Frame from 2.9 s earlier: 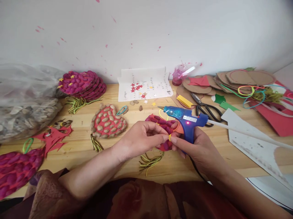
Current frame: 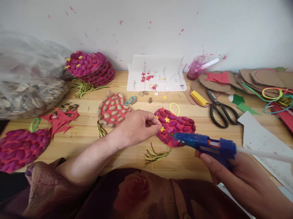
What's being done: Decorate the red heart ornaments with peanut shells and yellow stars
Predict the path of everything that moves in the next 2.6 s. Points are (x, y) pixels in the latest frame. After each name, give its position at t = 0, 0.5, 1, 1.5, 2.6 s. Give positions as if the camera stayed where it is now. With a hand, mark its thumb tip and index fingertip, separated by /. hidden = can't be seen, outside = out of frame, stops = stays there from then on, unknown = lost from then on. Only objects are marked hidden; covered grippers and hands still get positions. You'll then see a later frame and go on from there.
blue hot glue gun: (211, 147) (220, 119) (215, 120) (216, 120) (213, 121)
small yellow star: (162, 129) (169, 132) (170, 132) stops
left hand: (158, 129)/(160, 132) (165, 133)/(167, 136) (165, 130)/(167, 134) (165, 129)/(167, 132) (161, 140)/(170, 133)
right hand: (202, 158)/(203, 164) (222, 120)/(204, 127) (215, 121)/(201, 128) (215, 121)/(199, 130) (212, 122)/(197, 131)

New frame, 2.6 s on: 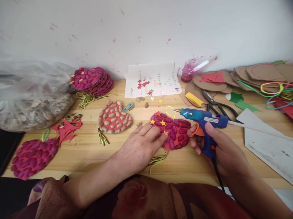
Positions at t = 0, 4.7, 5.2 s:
blue hot glue gun: (206, 121) hidden (224, 120)
magenta shell heart with green loop: (35, 156) outside outside
small yellow star: (166, 133) (80, 75) (80, 75)
left hand: (157, 144)/(167, 136) (7, 160)/(4, 160) unknown

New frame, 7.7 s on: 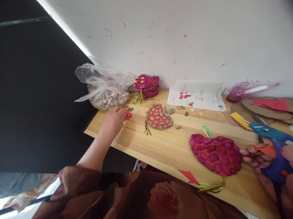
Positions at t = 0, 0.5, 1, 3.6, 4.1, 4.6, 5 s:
blue hot glue gun: hidden (279, 149) hidden (277, 159) (279, 154) (276, 148) (283, 150)
magenta shell heart with green loop: hidden (212, 153) hidden (210, 162) (206, 154) (206, 152) (207, 150)
left hand: (126, 112)/(129, 111) (195, 156)/(189, 139) outside/(246, 162) (184, 156)/(193, 134) (182, 142)/(193, 130) (186, 148)/(193, 143) (223, 202)/outside

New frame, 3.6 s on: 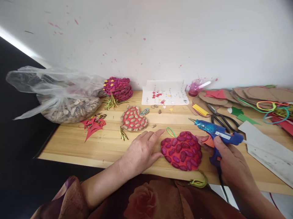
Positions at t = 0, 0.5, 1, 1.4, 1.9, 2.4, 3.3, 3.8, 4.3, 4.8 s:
blue hot glue gun: (220, 136) (221, 132) (219, 128) (221, 128) (220, 128) (224, 125) (211, 115) stops
magenta shell heart with green loop: (182, 150) (178, 144) (177, 143) stops
left hand: (160, 152)/(164, 130) (157, 139)/(164, 126) (160, 145)/(165, 138) (191, 183)/(218, 188) (171, 174)/(175, 173) (176, 166)/(180, 167) (156, 101)/(156, 103) (162, 103)/(161, 101) (162, 103)/(161, 103) (158, 101)/(159, 101)
right hand: (212, 135)/(203, 136) (213, 133)/(205, 136) (213, 128)/(204, 130) (216, 129)/(205, 131) (214, 130)/(203, 132) (218, 125)/(208, 128) (208, 114)/(197, 120) (208, 115)/(197, 123) stops

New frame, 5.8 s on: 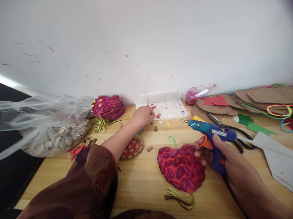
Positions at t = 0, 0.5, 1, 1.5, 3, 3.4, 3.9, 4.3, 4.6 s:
blue hot glue gun: (215, 134) (214, 134) (214, 134) (209, 137) hidden (202, 160) (200, 160) stops
small red star: (158, 116) (158, 116) (158, 116) (175, 147) (159, 148) stops
left hand: (151, 118)/(152, 118) (156, 117)/(155, 118) (155, 117)/(155, 118) (174, 149)/(167, 147) (156, 150)/(157, 140) (157, 151)/(159, 142) stops
right hand: (209, 134)/(200, 144) (209, 134)/(201, 145) (209, 134)/(200, 144) (198, 141)/(195, 145) unknown

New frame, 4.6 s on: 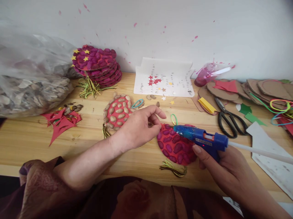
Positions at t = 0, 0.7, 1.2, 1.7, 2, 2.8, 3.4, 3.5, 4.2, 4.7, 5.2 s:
blue hot glue gun: (204, 139) (203, 141) (223, 129) (220, 129) (219, 130) (219, 130) (218, 130) (218, 130) (218, 129) (217, 130) (215, 130)
small red star: (163, 126) (164, 127) (165, 126) (169, 126) (169, 126) (167, 126) (172, 128) stops
left hand: (160, 128)/(165, 120) (162, 129)/(166, 123) (164, 128)/(166, 121) (166, 128)/(168, 120) (166, 126)/(169, 120) (162, 125)/(167, 122) (161, 138)/(167, 140) (161, 138)/(167, 140) (162, 140)/(166, 138) (154, 132)/(164, 135) (158, 133)/(169, 135)
right hand: (193, 148)/(204, 163) (194, 150)/(206, 166) (214, 132)/(201, 138) (211, 132)/(200, 138) (211, 134)/(200, 141) (210, 134)/(201, 143) (210, 134)/(201, 141) (210, 134)/(200, 141) (209, 134)/(200, 142) (209, 134)/(199, 141) (207, 134)/(200, 148)

